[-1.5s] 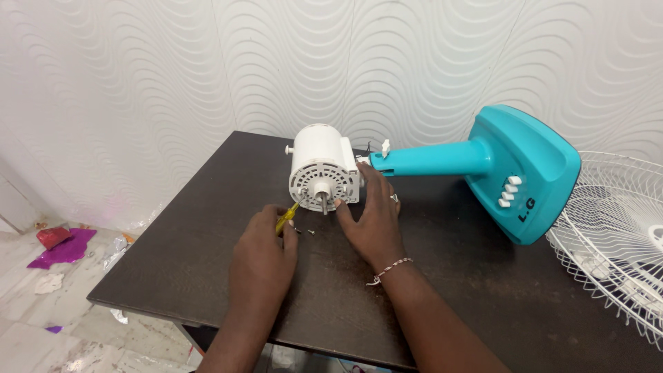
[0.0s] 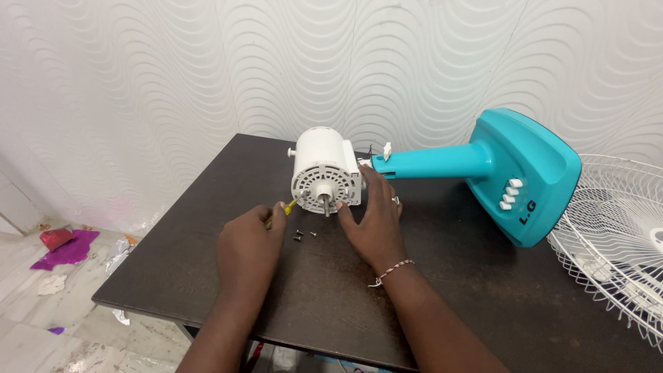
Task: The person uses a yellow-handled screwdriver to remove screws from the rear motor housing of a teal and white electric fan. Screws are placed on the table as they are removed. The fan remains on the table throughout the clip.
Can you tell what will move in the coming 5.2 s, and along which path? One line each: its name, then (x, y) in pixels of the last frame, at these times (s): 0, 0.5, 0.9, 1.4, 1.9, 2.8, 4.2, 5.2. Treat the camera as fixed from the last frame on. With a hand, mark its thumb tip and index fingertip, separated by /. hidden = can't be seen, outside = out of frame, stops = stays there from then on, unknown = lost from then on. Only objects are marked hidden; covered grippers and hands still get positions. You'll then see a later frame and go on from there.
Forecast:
yellow-handled screwdriver: (287, 209) (291, 221) (290, 212) (290, 211) (290, 211) (296, 216) (292, 214) (310, 196)
left hand: (279, 206)/(272, 227) (291, 218)/(279, 224) (284, 215)/(277, 221) (285, 213)/(277, 220) (285, 215)/(277, 223) (287, 220)/(283, 244) (298, 221)/(279, 212) (314, 201)/(299, 193)

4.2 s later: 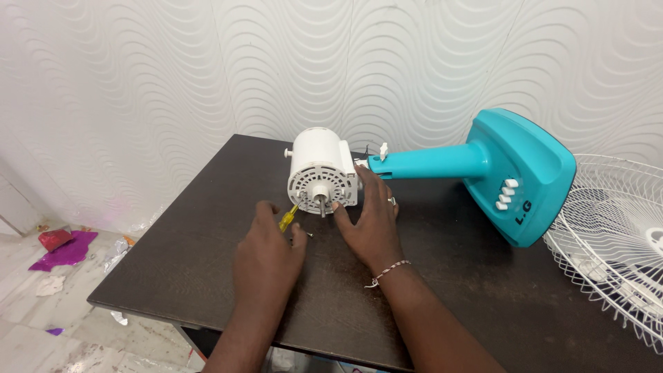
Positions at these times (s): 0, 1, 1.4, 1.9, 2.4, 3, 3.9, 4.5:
yellow-handled screwdriver: (289, 216) (307, 197) (308, 196) (311, 198) (312, 192) (312, 197) (313, 195) (304, 211)
left hand: (295, 222)/(276, 213) (311, 202)/(296, 194) (305, 206)/(297, 191) (308, 201)/(300, 195) (311, 201)/(298, 190) (306, 201)/(301, 193) (311, 203)/(299, 191) (309, 220)/(296, 207)

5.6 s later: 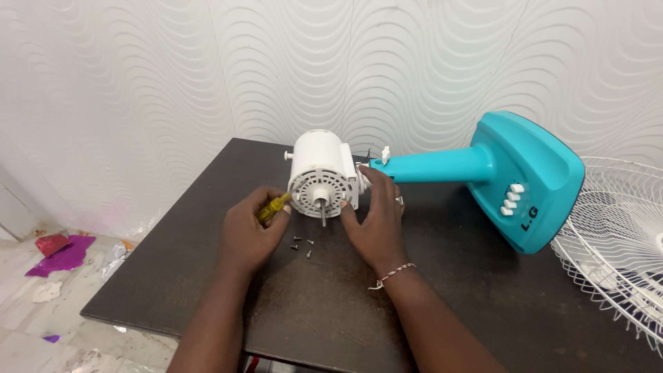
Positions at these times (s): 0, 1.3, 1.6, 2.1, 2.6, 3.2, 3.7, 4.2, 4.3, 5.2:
yellow-handled screwdriver: (277, 204) (381, 174) (387, 191) (380, 192) (370, 195) stops
left hand: (286, 211)/(281, 201) (330, 197)/(312, 159) (340, 233)/(327, 166) (343, 229)/(319, 158) (338, 215)/(324, 161) (324, 211)/(305, 167) (325, 215)/(301, 174) (327, 218)/(300, 175) (327, 218)/(300, 177) (327, 222)/(307, 166)
right hand: (344, 205)/(362, 168) (378, 186)/(375, 186) (368, 190)/(369, 195) (363, 192)/(364, 192) (345, 203)/(366, 184) (354, 196)/(365, 182) (352, 195)/(363, 180) (352, 194)/(355, 179) (351, 196)/(352, 180) (354, 197)/(357, 181)

